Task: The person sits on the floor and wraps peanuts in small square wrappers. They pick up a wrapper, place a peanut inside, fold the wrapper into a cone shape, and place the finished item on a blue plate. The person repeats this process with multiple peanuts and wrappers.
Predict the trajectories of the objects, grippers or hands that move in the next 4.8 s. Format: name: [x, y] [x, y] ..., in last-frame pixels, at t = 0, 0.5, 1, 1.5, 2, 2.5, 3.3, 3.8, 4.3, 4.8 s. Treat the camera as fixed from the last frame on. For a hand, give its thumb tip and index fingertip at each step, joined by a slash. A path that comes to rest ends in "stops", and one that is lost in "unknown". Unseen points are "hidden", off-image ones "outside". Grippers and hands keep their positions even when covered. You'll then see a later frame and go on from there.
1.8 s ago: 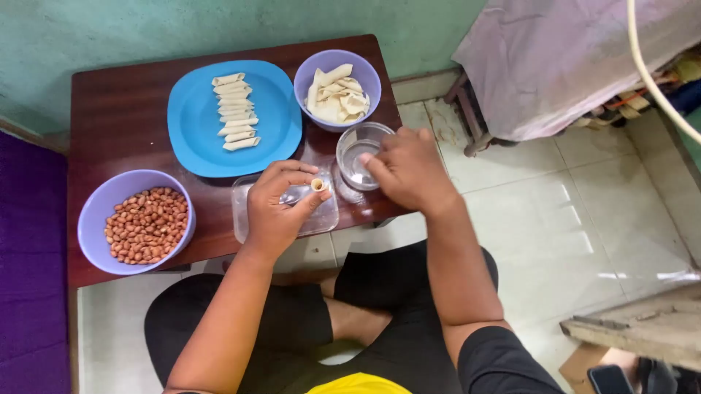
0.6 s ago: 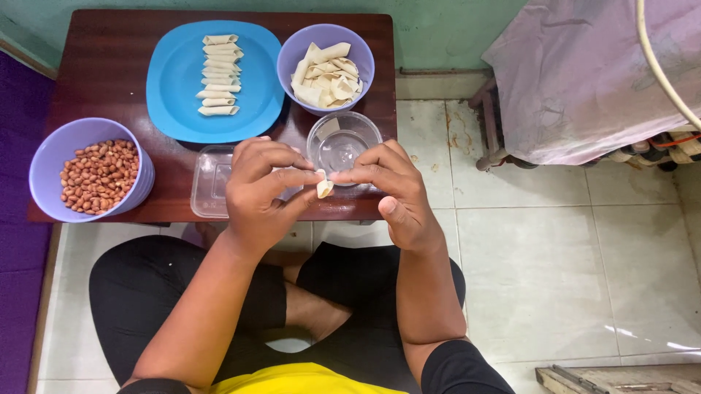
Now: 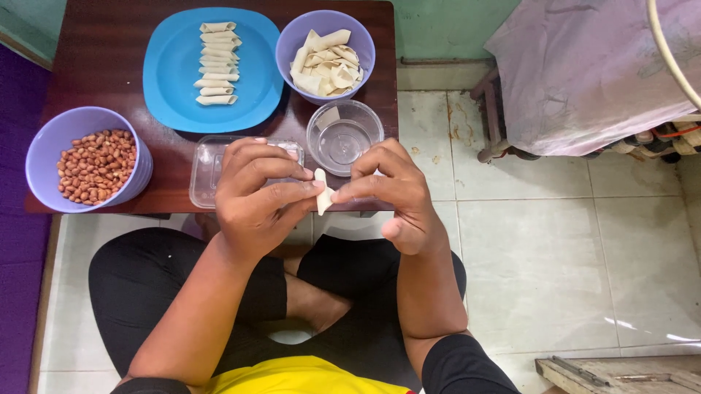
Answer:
small rolled cream pastry wrapper: [323, 194] [325, 201] [326, 207] [332, 214] [335, 216] [340, 221] [349, 219] [348, 212] [339, 203] [336, 202]
left hand: [324, 190]/[318, 191] [324, 197]/[320, 197] [327, 204]/[323, 204] [333, 211]/[328, 205] [341, 209]/[332, 206] [344, 215]/[337, 212] [351, 222]/[358, 208] [348, 219]/[359, 203] [337, 208]/[354, 198] [338, 207]/[349, 197]
right hand: [394, 243]/[333, 198] [394, 258]/[336, 205] [368, 236]/[346, 194] [337, 214]/[343, 210] [341, 215]/[347, 212] [344, 215]/[352, 211] [344, 222]/[362, 191] [347, 230]/[365, 185] [363, 219]/[374, 184] [382, 206]/[379, 178]

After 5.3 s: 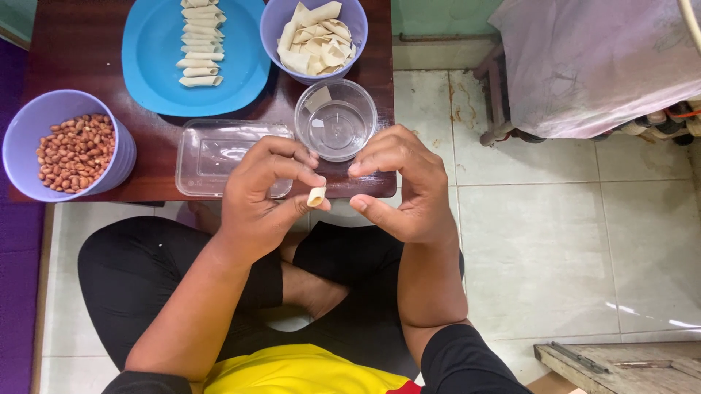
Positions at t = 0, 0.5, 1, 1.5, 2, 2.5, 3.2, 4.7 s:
small rolled cream pastry wrapper: [317, 196] [308, 196] [311, 198] [303, 187] [305, 195] [291, 196] [289, 196] [310, 181]
left hand: [329, 200]/[318, 180] [316, 187]/[305, 188] [319, 191]/[315, 183] [307, 187]/[315, 168] [325, 190]/[300, 183] [314, 183]/[288, 184] [313, 197]/[284, 187] [313, 190]/[320, 180]
right hand: [346, 198]/[352, 172] [340, 209]/[339, 180] [342, 205]/[345, 174] [340, 196]/[351, 158] [338, 207]/[341, 162] [322, 275]/[294, 187] [314, 265]/[301, 186] [336, 197]/[349, 130]

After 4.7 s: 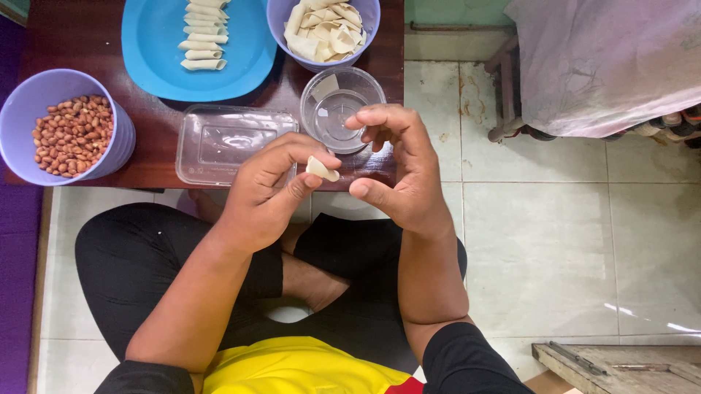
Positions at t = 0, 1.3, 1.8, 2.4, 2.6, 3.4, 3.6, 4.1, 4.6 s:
small rolled cream pastry wrapper: [322, 170] [237, 170] [204, 160] [262, 118] [259, 123] [257, 129] stops
left hand: [324, 179]/[332, 169] [245, 183]/[215, 136] [227, 188]/[207, 140] [255, 135]/[248, 99] [262, 141]/[254, 106] [255, 136]/[254, 120] stops
right hand: [349, 188]/[365, 118] [241, 178]/[231, 138] [214, 155]/[178, 139] [273, 120]/[262, 105] [266, 121]/[257, 109] [263, 127]/[255, 116] stops

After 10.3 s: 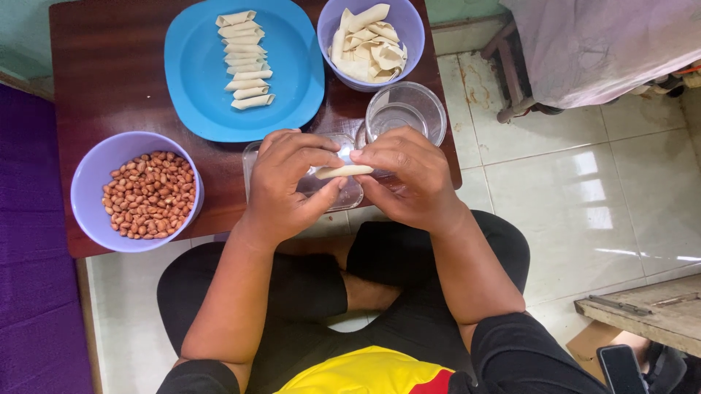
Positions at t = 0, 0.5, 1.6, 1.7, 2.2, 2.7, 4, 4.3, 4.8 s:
small rolled cream pastry wrapper: [344, 171] [341, 174] [350, 173] [350, 173] [346, 177] [316, 170] [243, 103] stops
left hand: [346, 174]/[343, 163] [352, 176]/[345, 165] [346, 168]/[347, 163] [348, 172]/[347, 163] [343, 173]/[341, 169] [316, 170]/[319, 166] [226, 126]/[229, 88] [228, 125]/[232, 103] [235, 123]/[240, 118]
right hand: [355, 169]/[350, 157] [352, 175]/[349, 157] [354, 166]/[354, 154] [354, 167]/[354, 153] [341, 179]/[340, 165] [331, 169]/[326, 163] [261, 109]/[249, 101] [265, 106]/[254, 101] [266, 106]/[259, 97]

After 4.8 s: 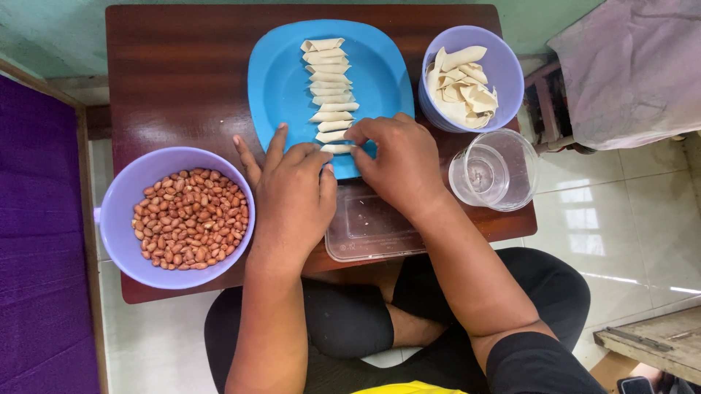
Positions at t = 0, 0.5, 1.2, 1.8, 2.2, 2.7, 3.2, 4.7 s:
left hand: [328, 170]/[329, 163] [331, 172]/[329, 159] [329, 173]/[327, 165] [329, 172]/[328, 159] [331, 172]/[330, 157] [331, 174]/[327, 152] [330, 171]/[323, 139] [344, 189]/[320, 133]
right hand: [359, 154]/[354, 144] [360, 149]/[353, 138] [362, 158]/[357, 148] [359, 152]/[361, 146] [358, 153]/[360, 149] [356, 147]/[364, 146] [359, 145]/[360, 132] [357, 184]/[357, 144]

